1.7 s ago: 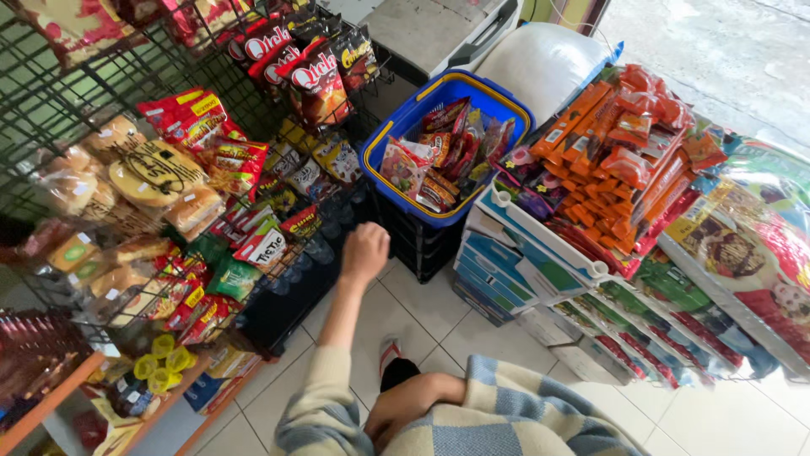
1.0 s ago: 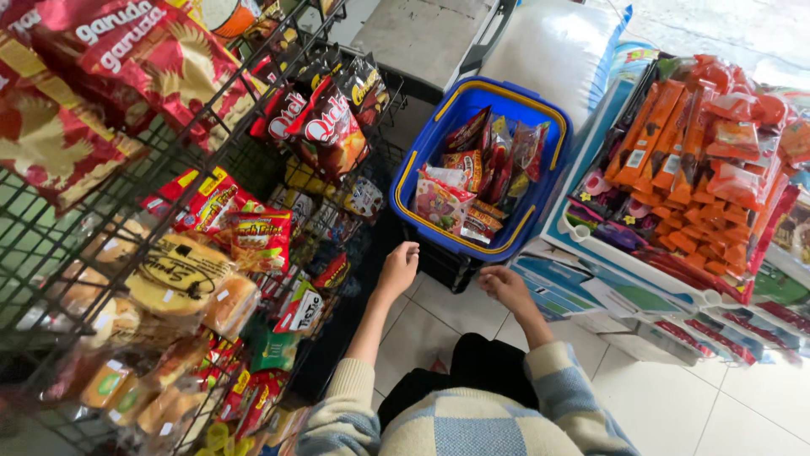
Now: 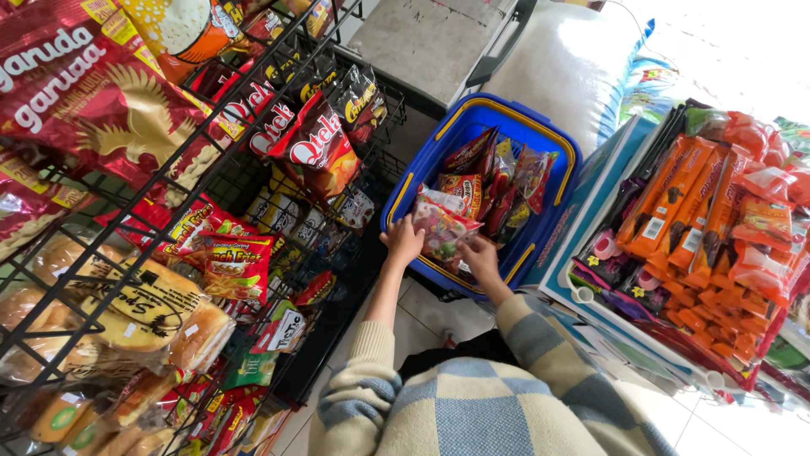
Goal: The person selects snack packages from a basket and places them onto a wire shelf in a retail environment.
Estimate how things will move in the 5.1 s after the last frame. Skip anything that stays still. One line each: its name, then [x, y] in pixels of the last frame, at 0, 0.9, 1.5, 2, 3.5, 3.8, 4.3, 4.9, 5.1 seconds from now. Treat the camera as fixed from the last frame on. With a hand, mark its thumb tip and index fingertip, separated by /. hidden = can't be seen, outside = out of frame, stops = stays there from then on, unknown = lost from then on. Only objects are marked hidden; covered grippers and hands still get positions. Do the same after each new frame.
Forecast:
red and white Mini Jelly packet: [443, 232] [472, 229] [466, 219] [479, 207] [471, 239] [469, 238] [477, 240] [483, 226] [486, 221]
left hand: [423, 231]/[410, 217] [462, 233]/[457, 208] [462, 223]/[453, 208] [478, 258]/[461, 216] [430, 240]/[432, 211] [428, 236]/[435, 211] [446, 244]/[441, 208] [471, 249]/[459, 215] [488, 258]/[464, 210]
right hand: [454, 244]/[458, 242] [493, 233]/[497, 234] [491, 229]/[503, 221] [469, 241]/[494, 198] [509, 215]/[489, 221] [507, 216]/[491, 217] [510, 230]/[501, 224] [511, 224]/[498, 217] [508, 222]/[499, 213]

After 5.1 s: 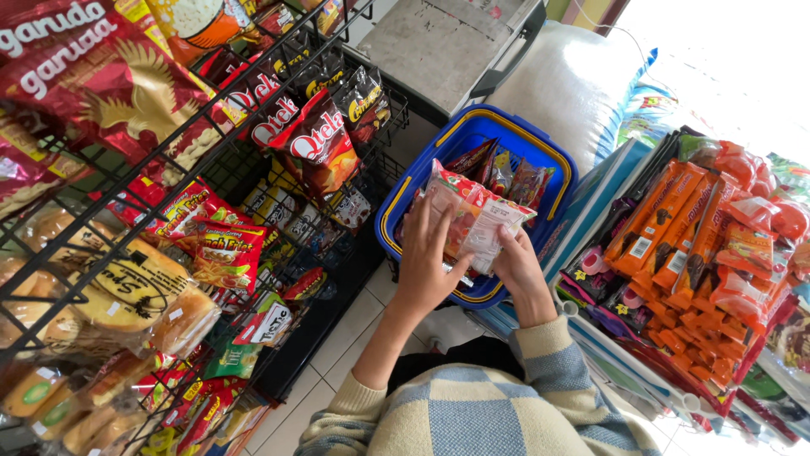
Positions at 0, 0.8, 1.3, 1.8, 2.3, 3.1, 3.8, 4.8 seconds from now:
red and white Mini Jelly packet: [476, 220] [381, 243] [332, 281] [292, 245] [255, 200] [222, 157] [217, 157] [218, 151]
left hand: [476, 255]/[456, 206] [394, 272]/[369, 248] [324, 309]/[318, 296] [282, 275]/[253, 262] [247, 225]/[221, 216] [217, 185]/[207, 183] [204, 171]/[190, 169] [198, 164]/[185, 160]
right hand: [497, 224]/[490, 215] [423, 262]/[400, 237] [356, 272]/[358, 257] [327, 237]/[327, 222] [289, 191]/[285, 178] [251, 160]/[240, 145] [247, 165]/[229, 142] [242, 168]/[243, 160]

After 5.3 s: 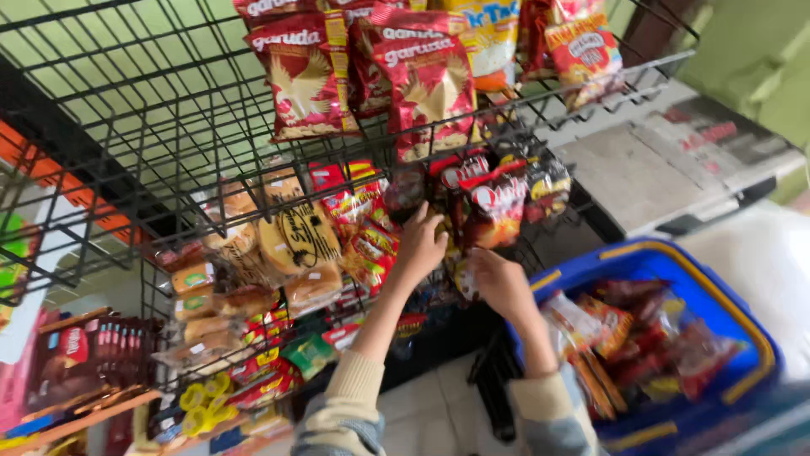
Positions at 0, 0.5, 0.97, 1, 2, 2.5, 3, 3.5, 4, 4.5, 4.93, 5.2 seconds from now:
red and white Mini Jelly packet: [572, 323] [572, 323] [566, 322] [567, 322] [587, 325] [563, 361] outside outside outside outside [550, 455] [537, 438]
left hand: [442, 233]/[439, 215] [519, 331]/[525, 319] [562, 350]/[561, 331] [562, 350]/[559, 327] [571, 299]/[550, 303] [541, 368]/[525, 324] outside/[458, 442] outside outside outside outside/[474, 419] outside/[468, 421]
right hand: [473, 267]/[464, 251] [608, 386]/[606, 378] [584, 388]/[585, 378] [580, 387]/[582, 376] [580, 356]/[591, 354] [604, 425]/[604, 392] outside outside outside outside/[588, 443] [612, 443]/[578, 436] [617, 416]/[574, 418]

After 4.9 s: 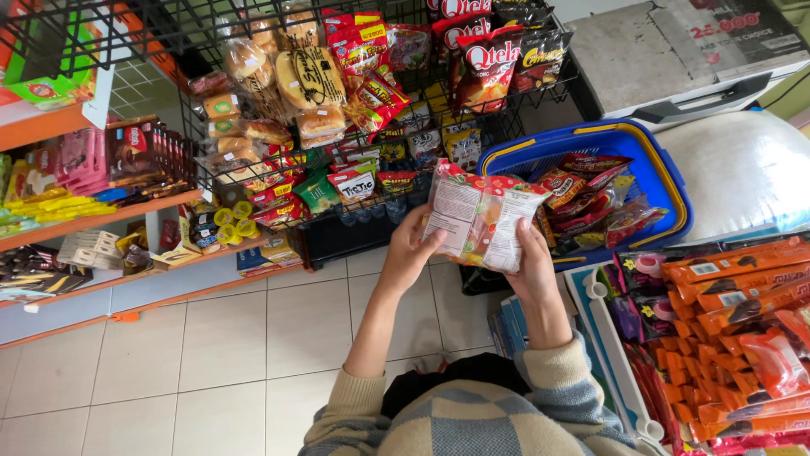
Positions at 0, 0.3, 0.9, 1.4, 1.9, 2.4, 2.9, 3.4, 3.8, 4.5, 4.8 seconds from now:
red and white Mini Jelly packet: [481, 218] [475, 210] [480, 209] [459, 182] [423, 154] [419, 67] [413, 33] [411, 43] [413, 45] [419, 57] [419, 57]
left hand: [447, 231]/[437, 199] [443, 226]/[432, 202] [452, 229]/[436, 198] [471, 224]/[451, 189] [406, 155]/[388, 136] [403, 71]/[397, 65] [396, 39]/[389, 38] [396, 55]/[397, 50] [395, 60]/[395, 62] [460, 83]/[463, 61] [488, 150]/[495, 134]
right hand: [523, 212]/[504, 213] [534, 202]/[506, 203] [513, 217]/[512, 198] [474, 214]/[482, 196] [457, 158]/[466, 135] [448, 70]/[452, 64] [438, 41]/[437, 34] [431, 53]/[433, 56] [430, 71]/[429, 53] [466, 121]/[463, 107] [521, 204]/[521, 185]

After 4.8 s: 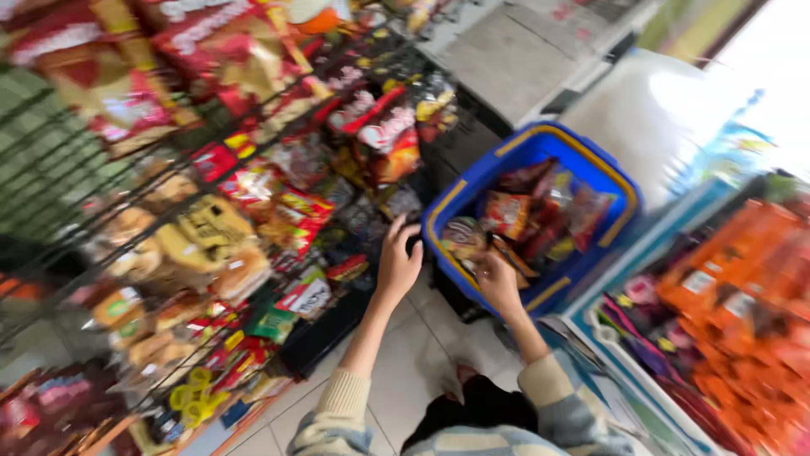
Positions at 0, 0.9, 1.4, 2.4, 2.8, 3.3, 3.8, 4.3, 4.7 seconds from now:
red and white Mini Jelly packet: [587, 214] [587, 214] [587, 214] [608, 230] [620, 207] [622, 171] [589, 156] [533, 187] [489, 237]
left hand: [417, 243]/[418, 224] [509, 262]/[514, 253] [554, 239]/[563, 235] [611, 211]/[635, 204] [611, 196]/[629, 189] [623, 153]/[604, 164] [587, 147]/[580, 135] [520, 192]/[501, 170] [470, 248]/[452, 233]
right hand: [476, 272]/[466, 253] [532, 288]/[534, 266] [539, 280]/[562, 251] [596, 239]/[627, 230] [623, 215]/[637, 205] [630, 163]/[654, 153] [661, 154]/[649, 151] [568, 185]/[579, 151] [522, 230]/[512, 197]

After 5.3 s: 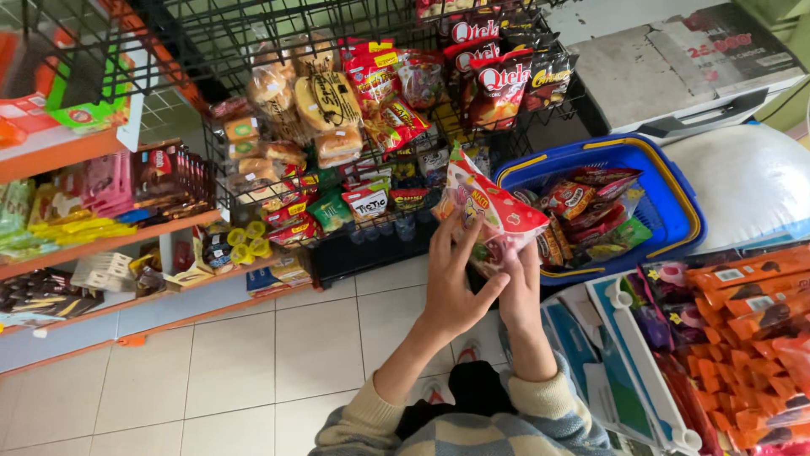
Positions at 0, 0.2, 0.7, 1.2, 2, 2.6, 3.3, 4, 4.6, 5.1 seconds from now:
red and white Mini Jelly packet: [487, 212] [465, 229] [478, 258] [485, 265] [500, 264] [503, 203] [463, 199] [462, 110] [437, 77] [437, 75]
left hand: [509, 274]/[482, 217] [504, 298]/[459, 223] [466, 282]/[449, 249] [459, 292]/[447, 256] [475, 299]/[472, 256] [512, 255]/[478, 211] [439, 206]/[422, 183] [438, 128]/[427, 115] [417, 89]/[410, 78] [423, 86]/[417, 86]
right hand: [497, 242]/[517, 212] [523, 291]/[491, 237] [566, 283]/[562, 259] [539, 273]/[523, 251] [542, 273]/[534, 250] [493, 262]/[520, 231] [501, 204]/[507, 177] [481, 122]/[493, 114] [456, 93]/[457, 91] [456, 89]/[456, 81]

